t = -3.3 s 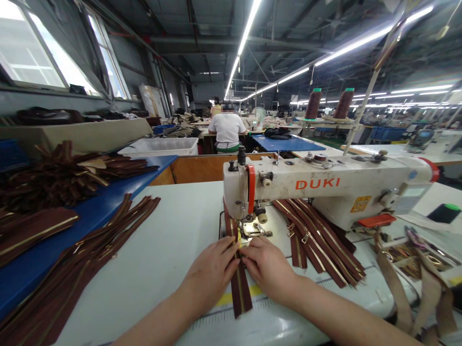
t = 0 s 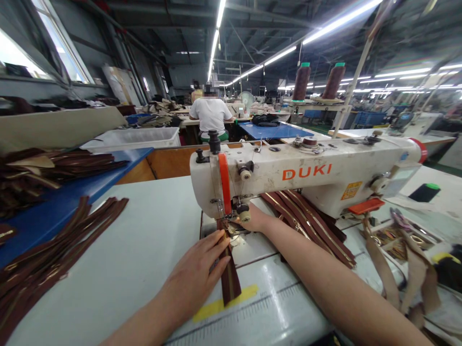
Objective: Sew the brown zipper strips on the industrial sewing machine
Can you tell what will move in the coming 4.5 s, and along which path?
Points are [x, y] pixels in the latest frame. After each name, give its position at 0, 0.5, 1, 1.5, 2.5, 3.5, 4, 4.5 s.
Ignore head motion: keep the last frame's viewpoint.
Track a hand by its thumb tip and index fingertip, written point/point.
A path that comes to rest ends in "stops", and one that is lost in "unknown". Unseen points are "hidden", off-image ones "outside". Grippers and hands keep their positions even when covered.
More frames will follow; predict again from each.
left hand: [227, 257]/[230, 241] [226, 259]/[230, 244] [226, 259]/[229, 243] [226, 258]/[230, 242] [225, 261]/[229, 243] [231, 316]/[242, 297] [228, 324]/[244, 303] [228, 309]/[245, 297]
right hand: [221, 219]/[217, 217] [220, 221]/[218, 221] [219, 220]/[214, 220] [220, 219]/[218, 219] [225, 219]/[223, 219] [245, 295]/[239, 304] [242, 303]/[240, 304] [247, 309]/[240, 303]

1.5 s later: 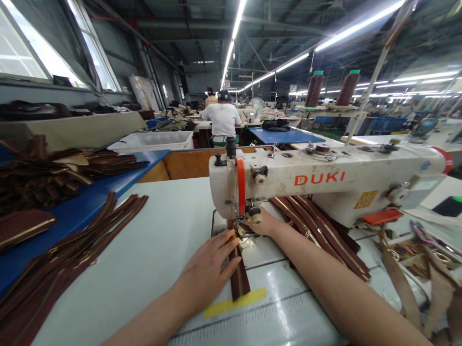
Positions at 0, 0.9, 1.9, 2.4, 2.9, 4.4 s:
left hand: [237, 258]/[240, 243] [235, 261]/[239, 243] [241, 314]/[252, 297] [238, 321]/[254, 303] [238, 306]/[255, 297] [235, 316]/[253, 297]
right hand: [232, 220]/[229, 219] [236, 220]/[234, 220] [254, 295]/[249, 304] [251, 303]/[249, 304] [256, 309]/[250, 304] [244, 271]/[245, 275]

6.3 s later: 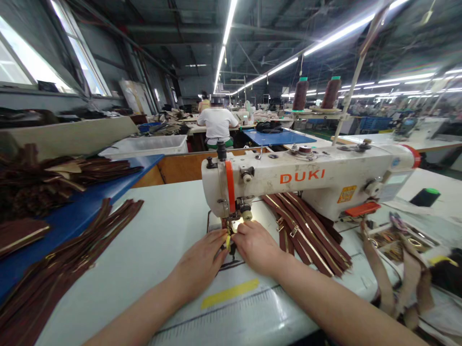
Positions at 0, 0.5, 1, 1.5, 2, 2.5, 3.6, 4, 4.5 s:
brown zipper strip: [226, 225] [225, 224] [214, 232] [207, 241] [180, 304] [125, 314] [142, 304] [143, 303] [146, 301]
left hand: [226, 248]/[231, 236] [225, 242]/[232, 235] [209, 268]/[218, 257] [205, 259]/[219, 255] [184, 308]/[176, 316] [127, 292]/[112, 310] [218, 260]/[226, 262] [211, 262]/[224, 261] [207, 268]/[228, 261]
right hand: [236, 242]/[236, 245] [237, 241]/[239, 248] [238, 242]/[236, 249] [237, 261]/[236, 267] [227, 283]/[235, 282] [211, 257]/[215, 265] [230, 252]/[226, 257] [232, 249]/[230, 254] [232, 250]/[231, 254]

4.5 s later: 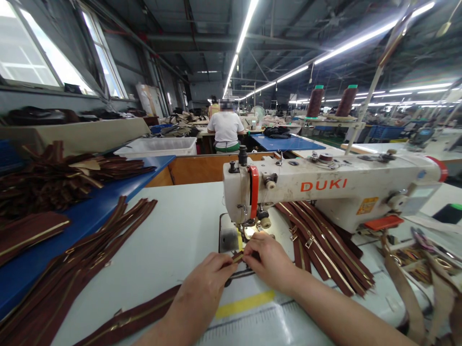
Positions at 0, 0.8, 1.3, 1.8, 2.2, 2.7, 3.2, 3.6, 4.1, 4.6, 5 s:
brown zipper strip: [162, 304] [160, 307] [223, 328] [228, 319] [228, 324] [242, 328] [252, 324] [255, 317] stops
left hand: [222, 274]/[243, 268] [229, 274]/[242, 269] [236, 271]/[242, 285] [234, 281]/[246, 277] [224, 286]/[246, 270] [235, 276]/[249, 262] [239, 263]/[251, 250] [240, 256]/[251, 247] [242, 258]/[252, 248] [241, 257]/[249, 256] [241, 258]/[249, 250]
right hand: [246, 256]/[245, 261] [246, 255]/[246, 259] [245, 254]/[246, 258] [245, 252]/[245, 257] [246, 249]/[243, 253] [252, 269]/[247, 274] [252, 267]/[250, 269] [251, 259]/[251, 262] [252, 259]/[250, 260] [252, 259]/[250, 260] [252, 257]/[250, 256]

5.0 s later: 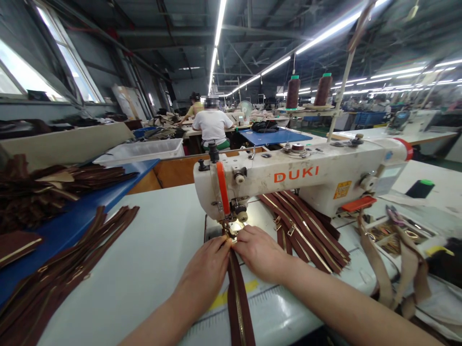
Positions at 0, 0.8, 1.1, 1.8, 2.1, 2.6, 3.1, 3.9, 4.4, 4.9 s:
brown zipper strip: [240, 309] [243, 310] [244, 304] [244, 305] [242, 307] [243, 310] [242, 311] [241, 308] [239, 299] [236, 288]
left hand: [225, 254]/[234, 245] [246, 339]/[258, 310] [246, 325]/[259, 306] [247, 329]/[262, 322] [234, 303]/[249, 296] [234, 290]/[243, 291] [234, 291]/[244, 291] [232, 289]/[244, 283] [226, 293]/[244, 281] [224, 287]/[240, 274]
right hand: [235, 252]/[234, 252] [251, 290]/[246, 299] [249, 289]/[245, 299] [247, 298]/[244, 296] [249, 302]/[243, 296] [251, 301]/[244, 293] [249, 297]/[248, 298] [249, 296]/[244, 291] [249, 298]/[247, 296] [248, 292]/[245, 288]

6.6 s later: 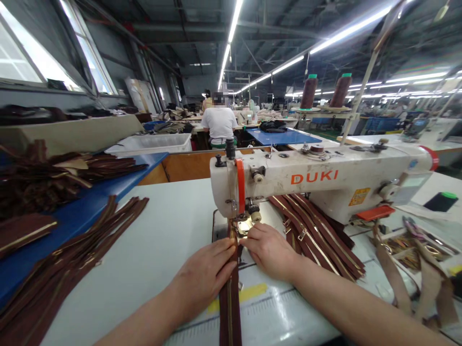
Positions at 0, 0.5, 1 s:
brown zipper strip: [230, 286] [214, 320] outside
right hand: [249, 248]/[242, 249] [226, 282]/[217, 261] [222, 295]/[214, 267]

